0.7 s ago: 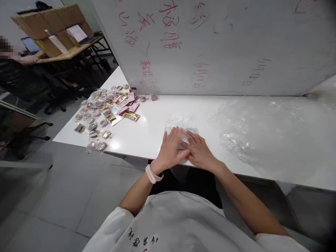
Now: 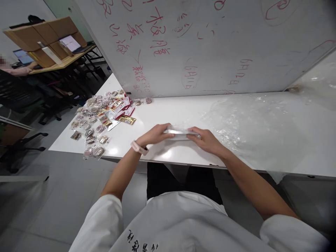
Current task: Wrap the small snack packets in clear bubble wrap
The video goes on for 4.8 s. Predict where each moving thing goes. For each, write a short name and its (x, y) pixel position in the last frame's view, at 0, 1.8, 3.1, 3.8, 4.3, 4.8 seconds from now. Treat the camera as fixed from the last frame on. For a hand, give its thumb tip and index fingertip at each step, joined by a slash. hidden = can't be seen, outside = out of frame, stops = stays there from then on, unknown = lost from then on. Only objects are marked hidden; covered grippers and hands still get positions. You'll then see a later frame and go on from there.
silver packet in bubble wrap: (180, 134) hidden (318, 78) stops
left hand: (175, 135)/(172, 134) (177, 118)/(175, 115) (177, 117)/(178, 117) stops

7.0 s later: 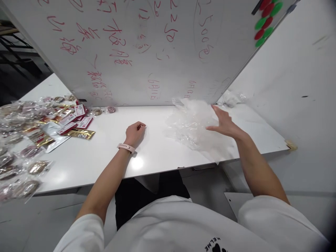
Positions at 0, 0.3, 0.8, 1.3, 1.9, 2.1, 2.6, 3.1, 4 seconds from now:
clear bubble wrap sheet: hidden (192, 124) (226, 97) (215, 44) (160, 156) (153, 150) (153, 141) stops
clear packet of brown snacks: hidden hidden hidden hidden hidden hidden (26, 171) (61, 150) (146, 146)
left hand: (143, 127)/(145, 128) (143, 129)/(145, 128) (153, 145)/(142, 128) (125, 113)/(131, 129) (103, 145)/(107, 151) (96, 152)/(98, 157) (50, 158)/(2, 163) (74, 154)/(42, 149) (150, 159)/(139, 138)

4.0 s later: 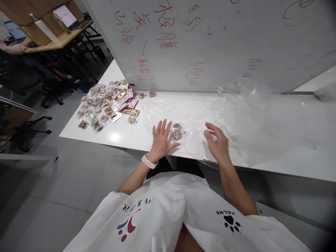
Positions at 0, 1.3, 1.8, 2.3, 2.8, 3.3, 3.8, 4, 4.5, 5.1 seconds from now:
clear bubble wrap sheet: (185, 127) (178, 126) (177, 127) (179, 132) (180, 132) (176, 133) (189, 136) (187, 136) (177, 140) (178, 133)
clear packet of brown snacks: (177, 132) (176, 133) (175, 137) (176, 143) (175, 134) (169, 135) (183, 137) (183, 139) (177, 143) (177, 134)
left hand: (180, 144)/(173, 124) (164, 139)/(165, 131) (169, 136)/(168, 134) (168, 146)/(170, 140) (169, 129)/(167, 127) (154, 130)/(159, 127) (182, 144)/(182, 131) (183, 147)/(182, 133) (176, 152)/(178, 140) (173, 133)/(171, 126)
right hand: (207, 131)/(206, 124) (194, 128)/(192, 123) (183, 135)/(184, 138) (187, 145)/(183, 140) (183, 129)/(180, 125) (177, 141)/(173, 132) (208, 155)/(206, 150) (197, 147)/(195, 138) (177, 155)/(174, 143) (178, 130)/(179, 126)

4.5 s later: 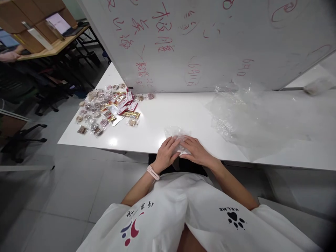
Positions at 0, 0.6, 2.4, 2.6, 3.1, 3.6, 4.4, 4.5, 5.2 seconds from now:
clear bubble wrap sheet: (179, 141) (179, 134) hidden hidden hidden hidden hidden hidden hidden
clear packet of brown snacks: (180, 143) (179, 135) hidden hidden hidden hidden hidden hidden hidden
clear bubble wrap sheet: hidden (244, 120) (244, 120) (239, 116) (195, 131) stops
red and white snack packet: hidden hidden hidden hidden hidden (131, 107) (133, 102) (136, 101) (185, 134)
left hand: (179, 152)/(180, 140) (174, 133)/(172, 127) (173, 138)/(173, 134) (173, 138)/(174, 135) (145, 126)/(155, 123) (125, 113)/(128, 110) (136, 109)/(132, 103) (138, 106)/(134, 99) (168, 153)/(171, 144)
right hand: (180, 155)/(176, 143) (180, 130)/(180, 126) (278, 104)/(281, 92) (278, 105)/(271, 103) (181, 142)/(176, 141) (179, 141)/(177, 132) (179, 140)/(178, 132) (179, 140)/(178, 131) (197, 151)/(195, 144)

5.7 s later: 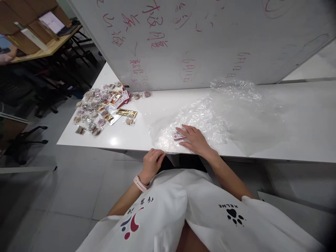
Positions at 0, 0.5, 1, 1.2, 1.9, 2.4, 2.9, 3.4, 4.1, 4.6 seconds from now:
clear bubble wrap sheet: (186, 127) (185, 132) (175, 120) (176, 118) (179, 119) (180, 119) (177, 120) (175, 118) (178, 120) (178, 120)
red and white snack packet: (180, 136) (183, 127) (174, 135) (174, 134) (173, 136) (172, 138) (172, 139) (173, 133) stops
left hand: (166, 155)/(166, 156) (149, 142)/(157, 139) (177, 150)/(180, 149) (169, 153)/(172, 150) (169, 142)/(168, 143) (169, 134)/(167, 137) (170, 132)/(169, 134) (169, 137)/(167, 133) (166, 136)/(166, 137) (166, 131)/(163, 137)
right hand: (181, 141)/(177, 130) (182, 129)/(181, 122) (175, 137)/(171, 130) (175, 138)/(171, 131) (174, 140)/(169, 135) (193, 136)/(192, 141) (174, 145)/(170, 136) (176, 135)/(174, 129) (191, 132)/(194, 132) (181, 137)/(179, 129)

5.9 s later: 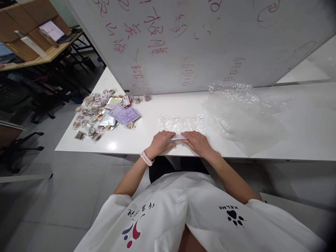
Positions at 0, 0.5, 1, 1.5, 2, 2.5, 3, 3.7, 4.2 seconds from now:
clear bubble wrap sheet: (181, 128) (180, 128) (178, 129) (185, 128) (190, 129) (180, 128) (181, 119) (187, 126) outside
red and white snack packet: (178, 138) (178, 132) (178, 131) (181, 130) (187, 130) (177, 131) (181, 120) (192, 132) outside
left hand: (177, 143)/(175, 135) (171, 127)/(161, 117) (163, 129)/(160, 129) (181, 134)/(182, 126) (181, 136)/(182, 126) (162, 130)/(150, 124) (170, 130)/(164, 125) (193, 129)/(193, 135) (193, 137)/(190, 131)
right hand: (182, 139)/(181, 135) (184, 128)/(182, 125) (181, 133)/(180, 127) (182, 131)/(180, 127) (205, 144)/(203, 139) (184, 138)/(180, 131) (185, 114)/(187, 119) (198, 141)/(195, 130) (333, 101)/(330, 106)

